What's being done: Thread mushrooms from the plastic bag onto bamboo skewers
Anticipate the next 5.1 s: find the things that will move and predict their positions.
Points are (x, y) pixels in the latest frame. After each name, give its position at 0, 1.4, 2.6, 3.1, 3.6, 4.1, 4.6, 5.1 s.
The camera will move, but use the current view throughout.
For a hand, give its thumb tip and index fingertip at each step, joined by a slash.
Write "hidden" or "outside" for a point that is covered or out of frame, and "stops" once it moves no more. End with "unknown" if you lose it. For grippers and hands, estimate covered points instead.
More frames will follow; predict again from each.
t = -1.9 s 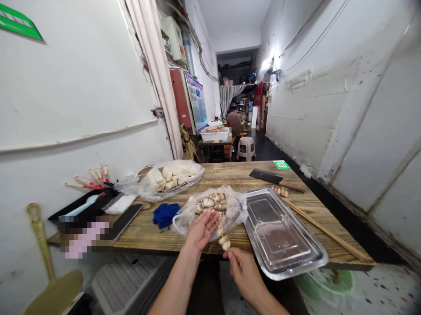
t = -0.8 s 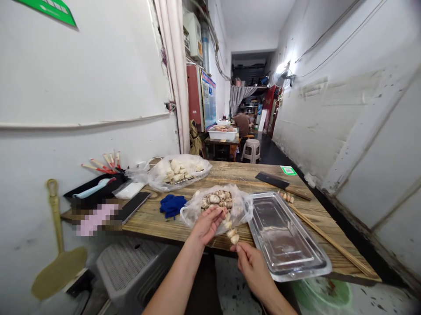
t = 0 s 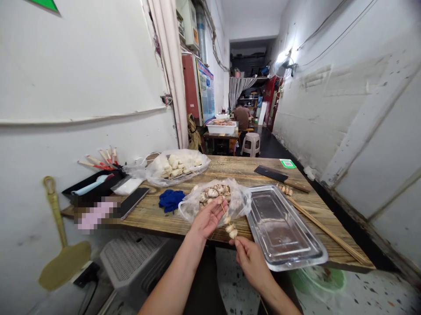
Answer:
bamboo skewer with pale mushrooms: (231, 229) (233, 227) (232, 229) (236, 219) (235, 219) (238, 217) (239, 219) (237, 222)
left hand: (219, 201)/(221, 198) (221, 199)/(223, 197) (223, 203)/(223, 202) (225, 204)/(226, 200) (235, 205)/(237, 205) (239, 202)/(241, 203) (241, 202)/(241, 206) (238, 204)/(240, 210)
right hand: (235, 240)/(228, 244) (238, 237)/(231, 244) (237, 241)/(230, 246) (240, 231)/(233, 236) (239, 230)/(232, 236) (241, 228)/(232, 230) (241, 233)/(230, 229) (238, 239)/(229, 230)

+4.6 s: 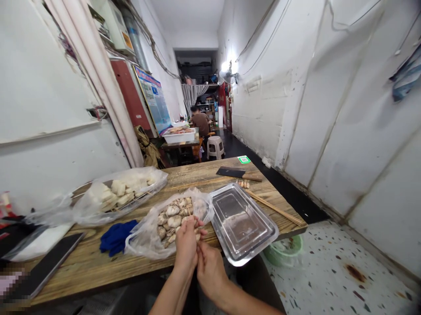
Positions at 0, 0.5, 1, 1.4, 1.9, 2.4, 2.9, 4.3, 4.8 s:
left hand: (196, 216)/(199, 219) (193, 220)/(198, 224) (190, 222)/(196, 228) (189, 221)/(194, 226) (188, 219)/(194, 225) (189, 221)/(195, 226) (186, 220)/(194, 220) (183, 217)/(193, 218) (195, 221)/(203, 227)
right hand: (200, 250)/(190, 250) (199, 257)/(189, 251) (198, 257)/(189, 252) (198, 255)/(188, 254) (197, 255)/(188, 251) (199, 257)/(191, 251) (198, 258)/(190, 250) (196, 250)/(190, 250) (199, 247)/(192, 243)

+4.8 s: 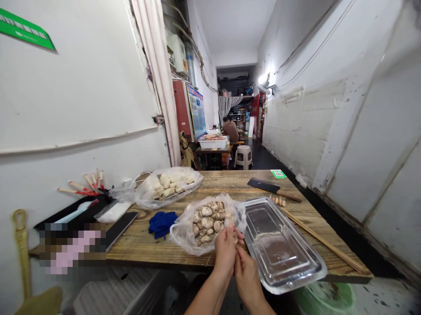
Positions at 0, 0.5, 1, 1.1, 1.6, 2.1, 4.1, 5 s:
bamboo skewer with pale mushrooms: (236, 238) (232, 234) (238, 226) (237, 226) (233, 230) (233, 230) (234, 232) (231, 229)
left hand: (234, 224)/(239, 232) (230, 224)/(236, 232) (240, 223)/(242, 227) (241, 225)/(243, 230) (237, 230)/(243, 241) (236, 230)/(241, 246) (234, 225)/(239, 231) (228, 216)/(232, 222)
right hand: (236, 251)/(227, 245) (234, 256)/(227, 246) (238, 242)/(230, 238) (239, 242)/(230, 235) (235, 256)/(229, 241) (237, 262)/(230, 250) (238, 253)/(231, 241) (236, 259)/(228, 247)

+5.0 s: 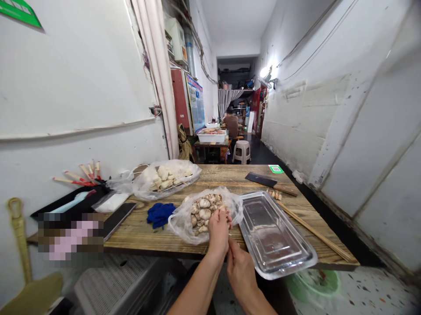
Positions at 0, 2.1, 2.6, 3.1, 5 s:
bamboo skewer with pale mushrooms: (228, 220) (233, 210) (241, 202) (241, 205) (231, 218)
left hand: (226, 208)/(229, 214) (237, 204)/(238, 206) (244, 200)/(245, 203) (245, 204)/(246, 206) (235, 219)/(237, 223)
right hand: (232, 248)/(224, 238) (272, 205)/(270, 213) (295, 199)/(291, 201) (289, 196)/(288, 198) (240, 252)/(233, 236)

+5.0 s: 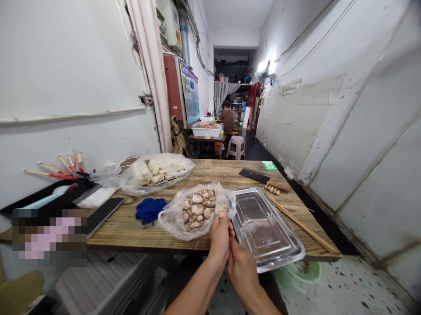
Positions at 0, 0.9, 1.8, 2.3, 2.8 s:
bamboo skewer with pale mushrooms: (224, 215) (226, 213) (227, 211) (238, 208) (260, 198)
left hand: (227, 216)/(229, 220) (231, 216)/(235, 223) (234, 219)/(238, 227) (233, 217)/(235, 217) (226, 234)/(227, 231)
right hand: (232, 248)/(225, 232) (232, 243)/(226, 228) (234, 242)/(228, 226) (244, 229)/(236, 225) (271, 211)/(269, 212)

